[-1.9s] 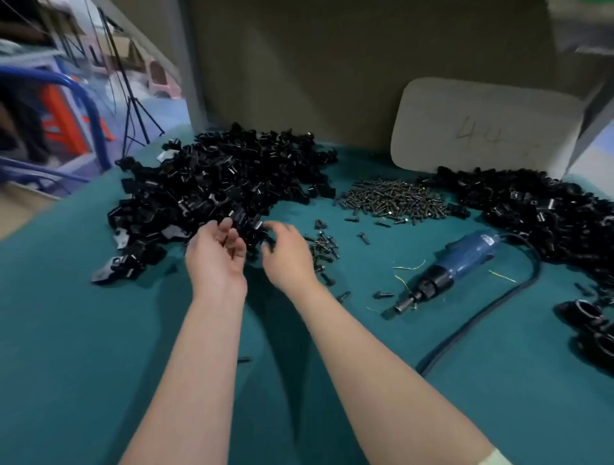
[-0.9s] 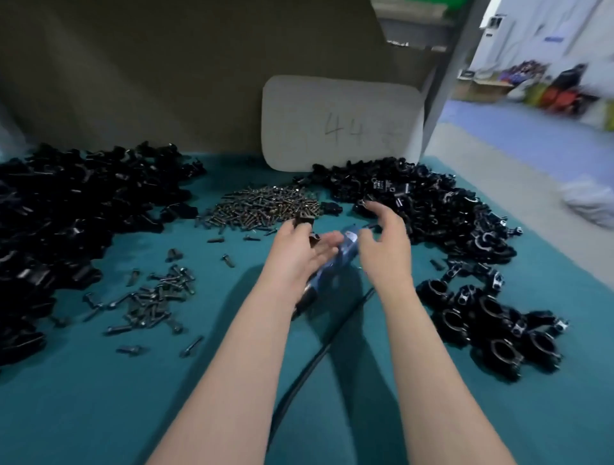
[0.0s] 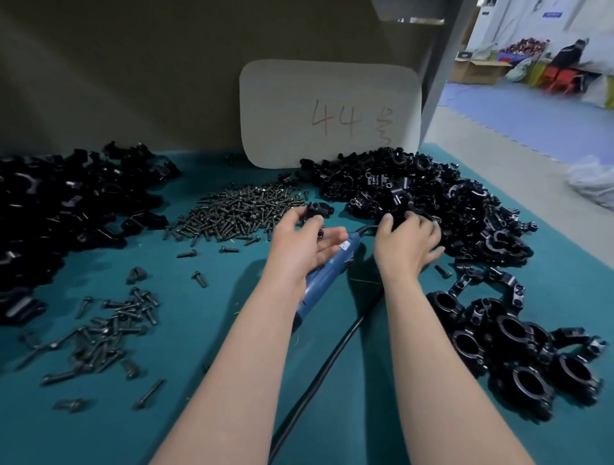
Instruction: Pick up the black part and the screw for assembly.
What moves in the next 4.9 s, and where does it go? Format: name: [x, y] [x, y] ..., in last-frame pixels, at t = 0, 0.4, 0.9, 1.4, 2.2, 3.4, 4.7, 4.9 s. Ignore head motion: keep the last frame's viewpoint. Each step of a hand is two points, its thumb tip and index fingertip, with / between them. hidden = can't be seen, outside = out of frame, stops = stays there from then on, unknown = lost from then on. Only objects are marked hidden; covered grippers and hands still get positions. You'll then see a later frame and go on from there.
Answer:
black clamp body with mounting stem: [313, 220] [258, 240] [164, 292] [191, 275] [187, 280] [169, 284] [164, 285] [88, 284]
black curved clamp cap: [399, 217] [319, 217] [208, 263] [210, 274] [229, 263] [198, 277] [180, 277] [95, 293]
left hand: [317, 216]/[318, 206] [245, 224]/[263, 231] [146, 278]/[155, 280] [177, 275]/[164, 248] [187, 284]/[197, 266] [206, 283]/[188, 262] [185, 277]/[181, 277] [101, 269]/[101, 279]
right hand: [393, 213]/[411, 212] [314, 216]/[316, 208] [214, 270]/[193, 253] [207, 285]/[195, 270] [237, 261]/[228, 252] [184, 283]/[192, 267] [192, 275]/[196, 270] [164, 311]/[165, 299]

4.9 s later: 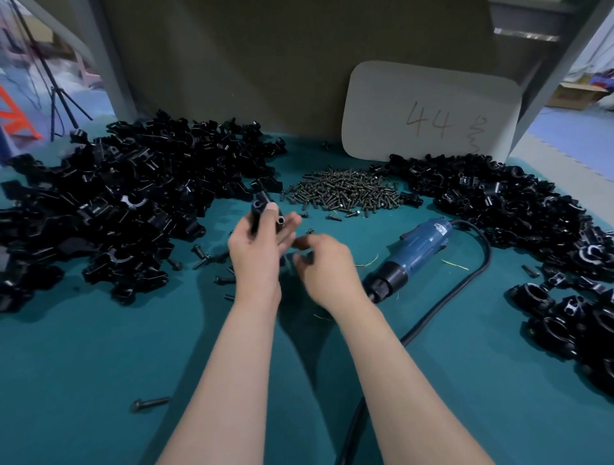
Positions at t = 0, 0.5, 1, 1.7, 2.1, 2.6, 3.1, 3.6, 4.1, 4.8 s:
black clamp body with mounting stem: [263, 213] [260, 213] [305, 232] [307, 237] [307, 236] [305, 235] [276, 214] [282, 216] [289, 224] [298, 226]
black curved clamp cap: [266, 221] [263, 219] [318, 230] [319, 235] [319, 235] [318, 234] [283, 222] [291, 224] [298, 223] [310, 222]
dark metal screw: hidden hidden [326, 217] [326, 222] [324, 222] [321, 221] hidden hidden hidden [314, 209]
dark metal screw: hidden hidden hidden hidden hidden hidden hidden [332, 211] [316, 231] [326, 231]
left hand: [271, 204]/[273, 211] [268, 203]/[271, 207] [325, 229]/[313, 221] [328, 228]/[310, 241] [328, 227]/[310, 232] [326, 226]/[308, 226] [283, 210]/[282, 215] [287, 209]/[295, 210] [305, 216]/[304, 218] [318, 215]/[310, 213]
right hand: [297, 249]/[294, 242] [293, 248]/[297, 245] [329, 223]/[326, 216] [327, 220]/[322, 214] [326, 218]/[326, 223] [323, 219]/[326, 225] [321, 243]/[318, 228] [335, 213]/[327, 203] [319, 228]/[322, 229] [326, 221]/[325, 251]

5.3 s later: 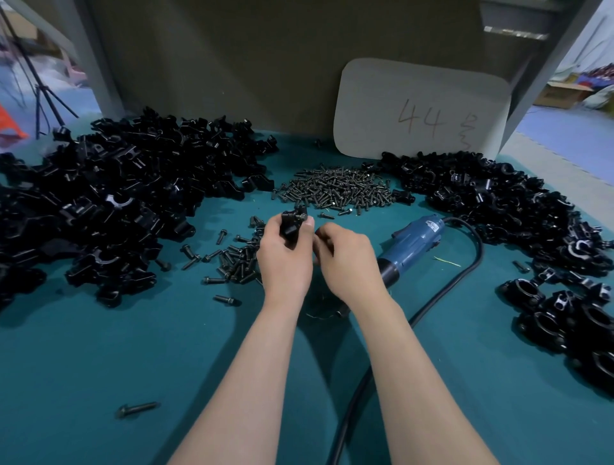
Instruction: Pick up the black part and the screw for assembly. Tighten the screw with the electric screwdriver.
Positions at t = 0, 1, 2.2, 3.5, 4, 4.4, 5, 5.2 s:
black clamp body with mounting stem: [289, 228] [288, 221] [286, 235] [283, 235] [282, 236] [281, 235] [279, 237] [279, 242]
black curved clamp cap: [300, 222] [294, 222] [298, 236] [294, 236] [292, 236] [292, 237] [292, 243] [291, 247]
dark metal screw: [303, 208] hidden [304, 231] [298, 230] [295, 229] [293, 230] [289, 229] [290, 236]
blue corded electric screwdriver: [398, 257] [391, 261] [414, 247] [407, 242] [404, 240] [404, 240] [415, 230] [418, 230]
left hand: [307, 214]/[303, 219] [302, 214]/[302, 215] [300, 236]/[282, 226] [294, 235]/[271, 225] [291, 235]/[270, 227] [292, 235]/[269, 224] [293, 236]/[278, 238] [295, 245]/[281, 249]
right hand: [312, 230]/[317, 250] [378, 245]/[425, 232] [461, 230]/[427, 226] [443, 226]/[416, 223] [436, 224]/[409, 220] [438, 223]/[412, 218] [440, 213]/[417, 210] [443, 211]/[421, 208]

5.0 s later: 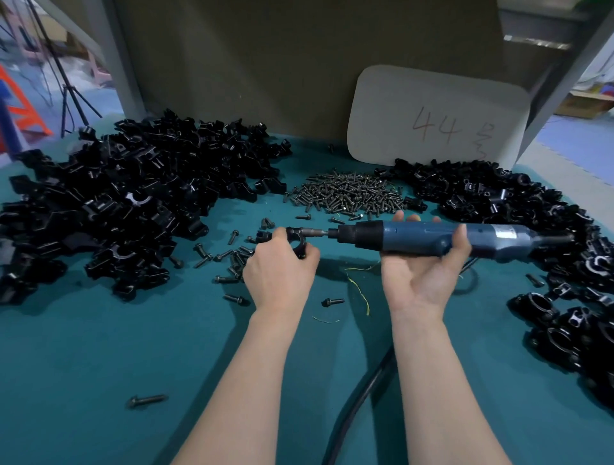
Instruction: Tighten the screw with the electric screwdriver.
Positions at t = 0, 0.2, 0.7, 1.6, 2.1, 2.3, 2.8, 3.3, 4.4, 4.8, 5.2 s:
black clamp body with mounting stem: [289, 240] [289, 245] [294, 245] [280, 229] [278, 229] [277, 230] [276, 231] [278, 230] [278, 236] [272, 234] [306, 214]
black curved clamp cap: [301, 245] [300, 250] [308, 248] [289, 226] [288, 226] [291, 230] [291, 230] [293, 230] [292, 239] [281, 231] [320, 224]
dark metal screw: [299, 232] [300, 239] [306, 238] [302, 217] [302, 217] [302, 217] [303, 217] [304, 217] [292, 228] [287, 223] [337, 220]
dark metal screw: hidden hidden hidden [305, 235] [305, 239] [307, 239] [306, 242] [308, 242] [310, 250] hidden hidden
blue corded electric screwdriver: [425, 238] [429, 238] [442, 235] [433, 239] [421, 242] [420, 242] [416, 243] [414, 246] [421, 238] [439, 225] [395, 259]
left hand: [303, 239]/[288, 240] [305, 248]/[291, 251] [312, 245]/[299, 249] [293, 219]/[296, 221] [293, 218]/[286, 216] [297, 221]/[283, 215] [294, 224]/[278, 220] [296, 224]/[274, 216] [295, 231]/[287, 241] [285, 221]/[276, 226] [320, 229]/[318, 202]
right hand: [451, 222]/[428, 218] [455, 220]/[432, 216] [473, 217]/[446, 213] [471, 224]/[439, 215] [466, 227]/[434, 217] [464, 227]/[432, 219] [450, 228]/[425, 223] [447, 230]/[422, 224] [456, 223]/[424, 211] [489, 209]/[435, 200] [382, 242]/[418, 212]

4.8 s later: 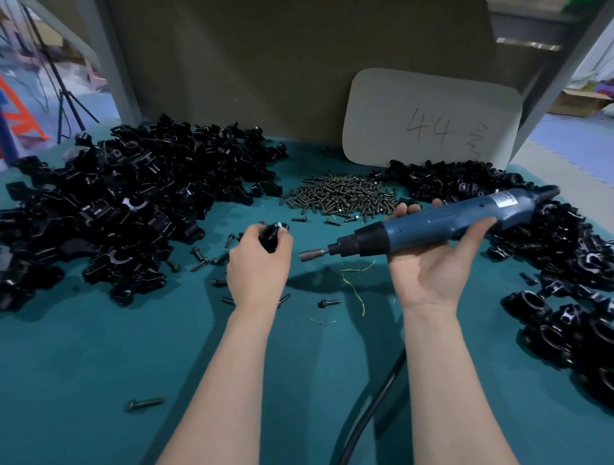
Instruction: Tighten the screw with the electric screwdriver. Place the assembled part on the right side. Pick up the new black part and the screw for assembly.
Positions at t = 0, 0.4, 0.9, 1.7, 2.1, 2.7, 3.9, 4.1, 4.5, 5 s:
black clamp body with mounting stem: [269, 237] [301, 217] [429, 240] [552, 308] hidden hidden hidden hidden hidden hidden
black curved clamp cap: [277, 234] [316, 227] [440, 242] [562, 316] hidden hidden hidden hidden hidden hidden
dark metal screw: [283, 226] [333, 223] hidden hidden hidden hidden hidden hidden hidden hidden
blue corded electric screwdriver: [432, 226] [391, 260] [374, 271] stops
black clamp body with mounting stem: hidden hidden hidden hidden hidden hidden [410, 206] [423, 208] [420, 208] [313, 216]
black curved clamp cap: hidden hidden hidden hidden hidden hidden hidden hidden [477, 229] [353, 220]
left hand: [281, 225]/[272, 229] [316, 232]/[313, 205] [440, 250]/[434, 230] unknown
right hand: [480, 210]/[428, 202] [377, 244]/[412, 214] [457, 230]/[445, 234] [562, 314]/[555, 295] [422, 224]/[415, 219] [237, 214]/[233, 195] [460, 229]/[466, 216] [461, 225]/[472, 217] [473, 210]/[470, 219] [363, 209]/[359, 197]

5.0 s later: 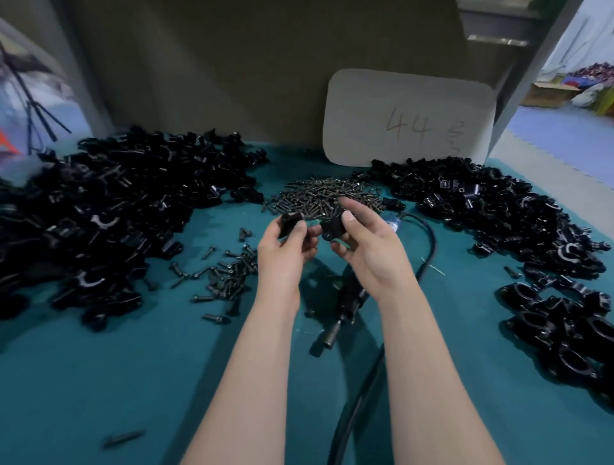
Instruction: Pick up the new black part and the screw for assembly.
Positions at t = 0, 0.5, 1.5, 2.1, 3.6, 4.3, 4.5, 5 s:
black clamp body with mounting stem: [292, 224] [304, 230] [302, 233] [229, 206] [285, 235] stops
black curved clamp cap: [333, 226] [318, 228] [314, 230] [237, 214] [298, 233] stops
left hand: [302, 222]/[304, 214] [330, 235]/[321, 211] [325, 227]/[320, 233] [239, 200]/[243, 204] [303, 227]/[298, 233] [302, 225]/[292, 232] stops
right hand: [342, 214]/[338, 202] [317, 224]/[318, 207] [317, 218]/[318, 213] [261, 251]/[261, 246] [310, 220]/[307, 220] [301, 221]/[298, 219] [297, 215]/[301, 222] [299, 220]/[301, 223]

